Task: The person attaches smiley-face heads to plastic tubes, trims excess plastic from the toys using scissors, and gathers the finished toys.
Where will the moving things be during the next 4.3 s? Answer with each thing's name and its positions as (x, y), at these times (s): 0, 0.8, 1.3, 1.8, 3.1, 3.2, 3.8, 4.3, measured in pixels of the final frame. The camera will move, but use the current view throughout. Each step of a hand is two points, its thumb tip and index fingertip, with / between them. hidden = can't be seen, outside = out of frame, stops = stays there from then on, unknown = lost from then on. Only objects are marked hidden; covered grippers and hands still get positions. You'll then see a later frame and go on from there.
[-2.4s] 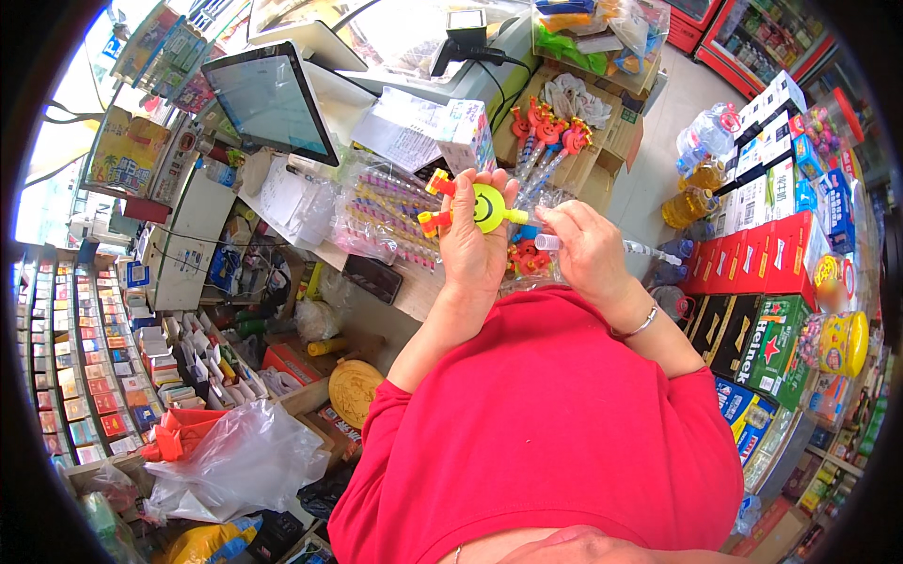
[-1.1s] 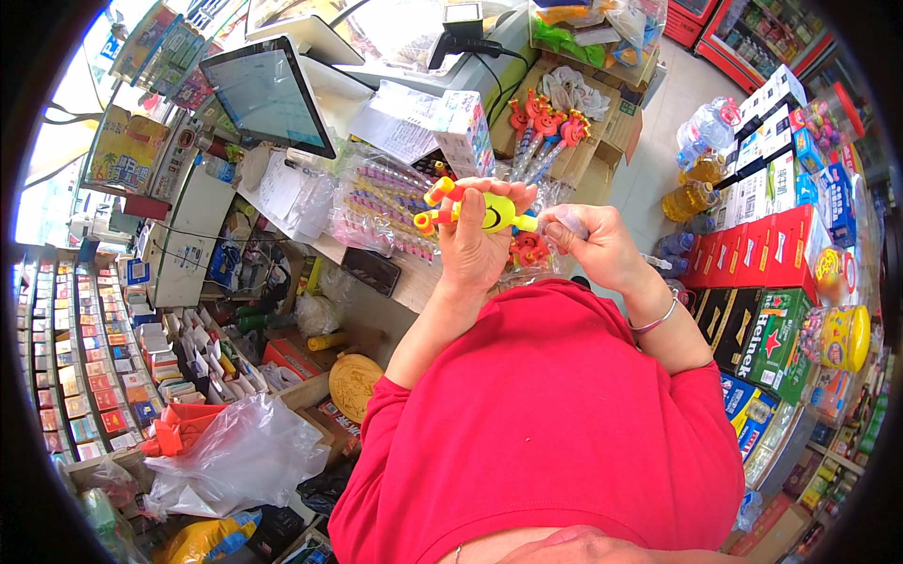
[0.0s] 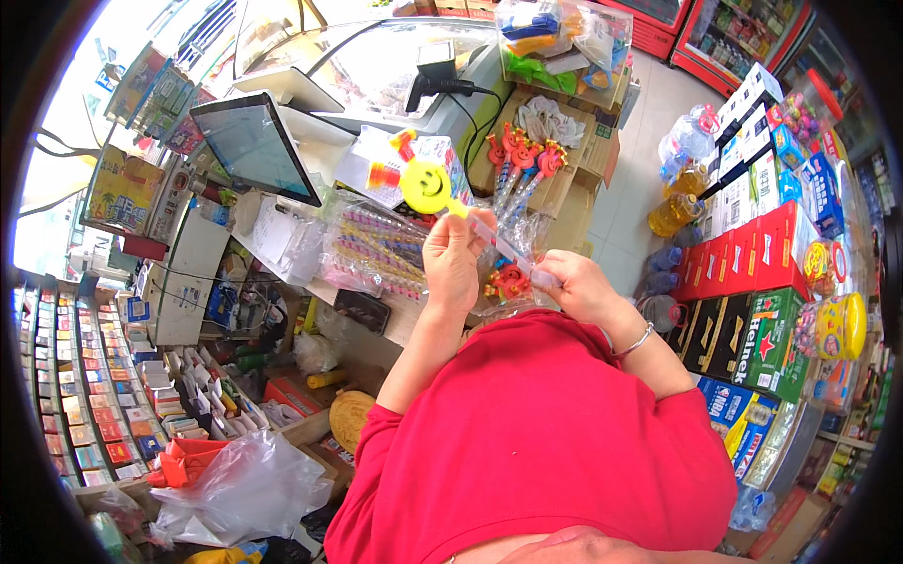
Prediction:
yellow smiley-face toy head: (425, 186) (529, 156) stops
clear striped plastic tube: (511, 254) (500, 197) (500, 197) (500, 197) (500, 197) (500, 197) hidden hidden
red smiley-face toy head: hidden hidden hidden hidden (437, 209) (447, 206) (513, 184) (519, 201)
pink-striped plastic tube: hidden (546, 191) (554, 251) (578, 272) hidden hidden (620, 256) (626, 264)
left hand: (463, 217)/(470, 204) (494, 295)/(500, 284) (514, 286)/(515, 285) (516, 307)/(515, 297) (418, 257)/(420, 246) (453, 246)/(462, 236) (534, 200)/(539, 194) (548, 223)/(549, 209)
right hand: (541, 279)/(541, 271) (526, 197)/(526, 204) (542, 257)/(543, 252) (565, 268)/(563, 266) (573, 259)/(583, 249) (575, 250)/(583, 241) (581, 239)/(588, 225) (578, 242)/(580, 228)

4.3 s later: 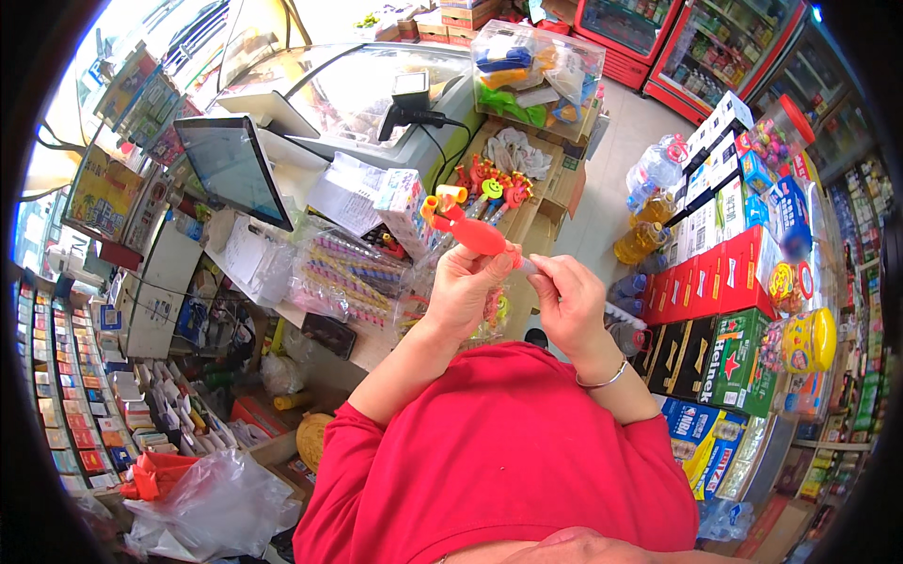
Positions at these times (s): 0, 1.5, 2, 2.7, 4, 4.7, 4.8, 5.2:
red smiley-face toy head: (478, 235) (470, 250) (454, 248) (452, 252) (422, 245) (230, 362) (235, 339) (297, 310)
pink-striped plastic tube: (581, 295) (524, 295) (512, 289) (504, 290) (459, 306) (322, 370) (320, 373) (348, 374)
left hand: (506, 256)/(508, 243) (473, 258)/(481, 241) (457, 257)/(466, 238) (452, 261)/(465, 246) (445, 274)/(453, 265) (250, 368)/(254, 356) (257, 353)/(263, 343) (310, 332)/(321, 324)
right hand: (534, 274)/(537, 262) (515, 287)/(513, 286) (498, 292)/(505, 287) (499, 278)/(492, 298) (463, 292)/(459, 282) (405, 365)/(395, 359) (414, 371)/(406, 362) (432, 323)/(428, 316)

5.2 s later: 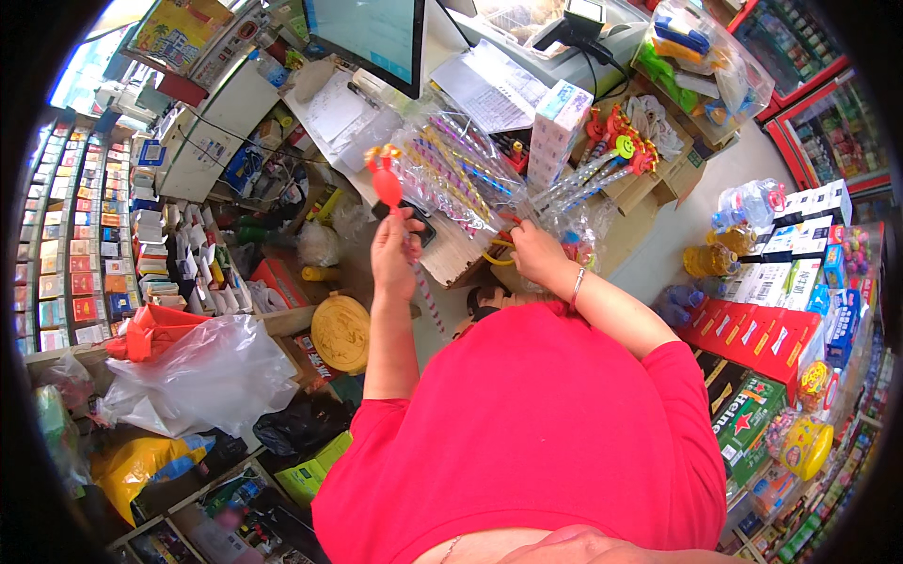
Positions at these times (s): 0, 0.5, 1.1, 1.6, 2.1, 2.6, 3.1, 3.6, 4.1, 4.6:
red smiley-face toy head: (387, 186) (423, 165) (465, 120) (639, 127) (711, 178) (740, 207) (755, 230) (757, 238) (759, 234) (744, 195)
pink-striped plastic tube: (419, 275) (435, 269) (460, 232) (556, 224) (615, 243) (639, 259) (655, 270) (659, 278) (657, 274) (657, 259)
scissors with red and yellow handles: (504, 247) (500, 252) (574, 263) (653, 245) (689, 257) (707, 275) (717, 296) (719, 297) (718, 301) (710, 305)
left hand: (393, 216)/(408, 210) (415, 198)/(428, 189) (459, 151)/(475, 144) (605, 160)/(621, 151) (669, 208)/(676, 217) (703, 230)/(699, 243) (718, 244)/(716, 255) (722, 254)/(718, 268) (722, 250)/(725, 254) (720, 213)/(722, 223)
right hand: (520, 252)/(518, 243) (518, 251)/(516, 245) (600, 281)/(604, 266) (647, 272)/(665, 252) (677, 286)/(710, 271) (696, 304)/(728, 291) (701, 315)/(730, 310) (706, 324)/(735, 318) (707, 323)/(734, 315) (692, 312)/(699, 310)

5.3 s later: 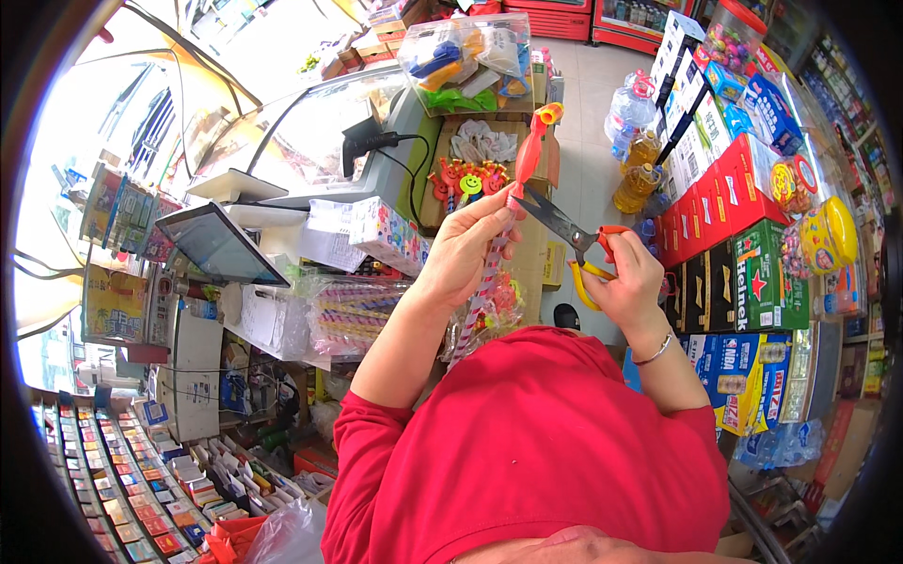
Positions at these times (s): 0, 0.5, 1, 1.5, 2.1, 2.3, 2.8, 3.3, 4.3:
red smiley-face toy head: (529, 157) (523, 153) (522, 152) (517, 148) (526, 158) (532, 165) (540, 174) (525, 154) (494, 158)
pink-striped plastic tube: (485, 285) (477, 287) (475, 286) (473, 276) (453, 285) (452, 294) (449, 301) (453, 298) (462, 285)
scissors with red and yellow handles: (581, 243) (574, 225) (578, 229) (575, 228) (582, 227) (586, 222) (589, 223) (591, 234) (593, 237)
left hand: (505, 207)/(521, 194) (507, 202)/(521, 196) (506, 201)/(520, 192) (499, 195)/(512, 183) (492, 205)/(506, 185) (495, 215)/(509, 196) (500, 220)/(515, 224) (491, 210)/(506, 195) (475, 196)/(500, 198)
right hand: (583, 263)/(605, 239) (593, 253)/(605, 226) (590, 251)/(601, 226) (574, 255)/(592, 229) (586, 254)/(611, 222) (597, 249)/(621, 216) (616, 244)/(625, 217) (589, 272)/(610, 241) (582, 271)/(599, 255)

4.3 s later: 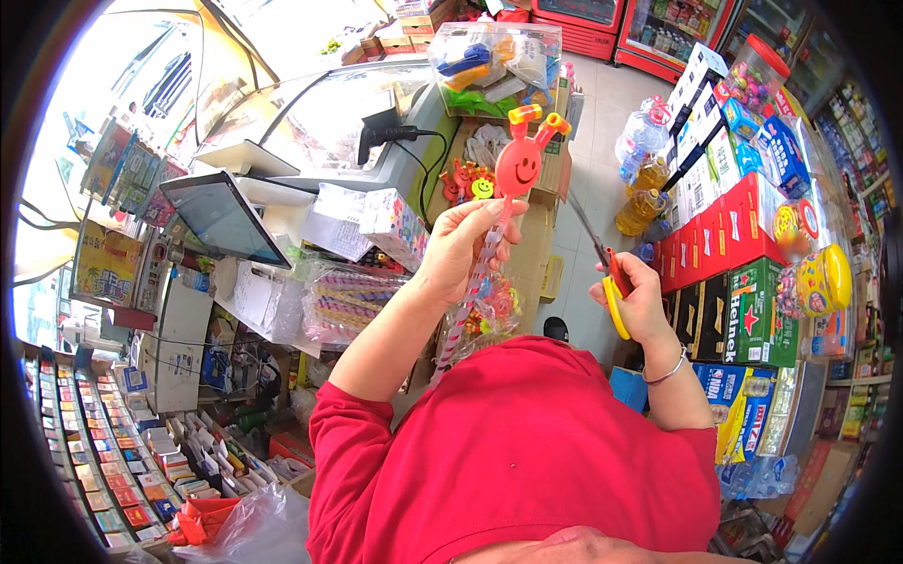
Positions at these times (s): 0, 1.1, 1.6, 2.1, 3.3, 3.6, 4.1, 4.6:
red smiley-face toy head: (518, 166) (268, 379) (314, 396) (323, 346) (494, 157) (467, 183) stops
pink-striped plastic tube: (473, 289) (361, 404) (393, 413) (401, 377) (466, 230) (456, 237) stops
scissors with red and yellow handles: (604, 257) (437, 330) (399, 383) (418, 375) (396, 365) stops
clear bag of colorful toy heads: (490, 306) (490, 306) (490, 306) (490, 306) (470, 318) (476, 314) stops
left hand: (499, 202)/(521, 208) (291, 399)/(298, 381) (354, 399)/(357, 397) (365, 359)/(366, 359) (445, 336)/(435, 318) (464, 345)/(448, 322) (451, 347)/(457, 331) (382, 329)/(367, 315)
right hand: (589, 288)/(607, 274) (430, 344)/(434, 343) (417, 402)/(426, 396) (429, 386)/(435, 375) (450, 236)/(449, 249) (441, 250)/(442, 261) (467, 313)/(462, 315) (493, 323)/(490, 321)

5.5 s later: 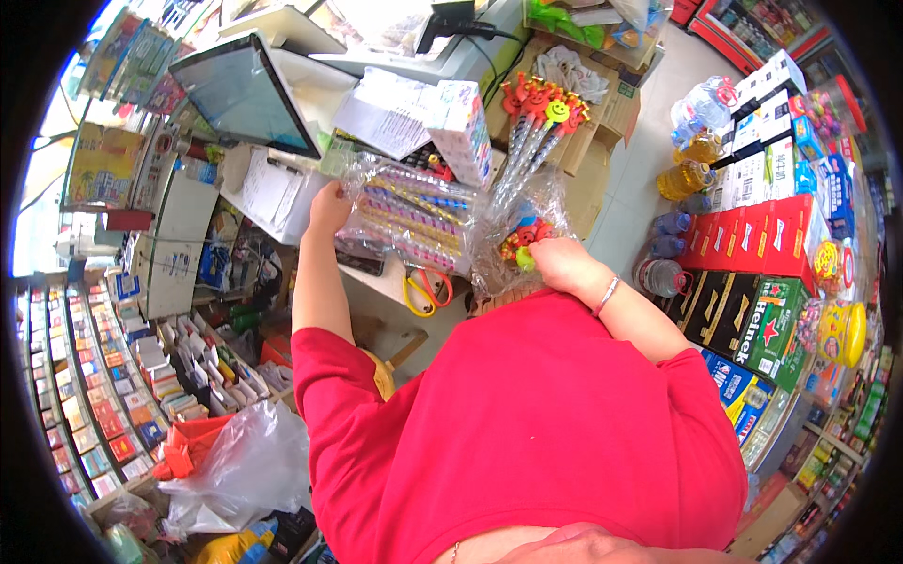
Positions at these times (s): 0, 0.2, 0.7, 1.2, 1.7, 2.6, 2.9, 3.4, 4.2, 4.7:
clear bag of colorful toy heads: (522, 241) (520, 239) (519, 238) (516, 234) (520, 247) (538, 230) (542, 232) stops
pair of purple- and gold-striped tubes: hidden (400, 204) (358, 213) (254, 215) (284, 233) (652, 251) (661, 264) (653, 255) stops
left hand: (360, 198)/(341, 194) (352, 201)/(339, 198) (284, 198)/(282, 190) (179, 278)/(177, 268) (232, 366)/(229, 364) (537, 257)/(541, 228) (543, 215)/(549, 216) (553, 236)/(546, 213) (552, 239)/(544, 199) (556, 241)/(549, 205)
right hand: (546, 264)/(542, 259) (544, 266)/(541, 261) (537, 265)/(534, 260) (509, 271)/(502, 258) (471, 311)/(445, 266) (639, 244)/(633, 246) (649, 257)/(643, 260) (642, 250)/(637, 254) (632, 246)/(628, 249) (636, 253)/(631, 256)

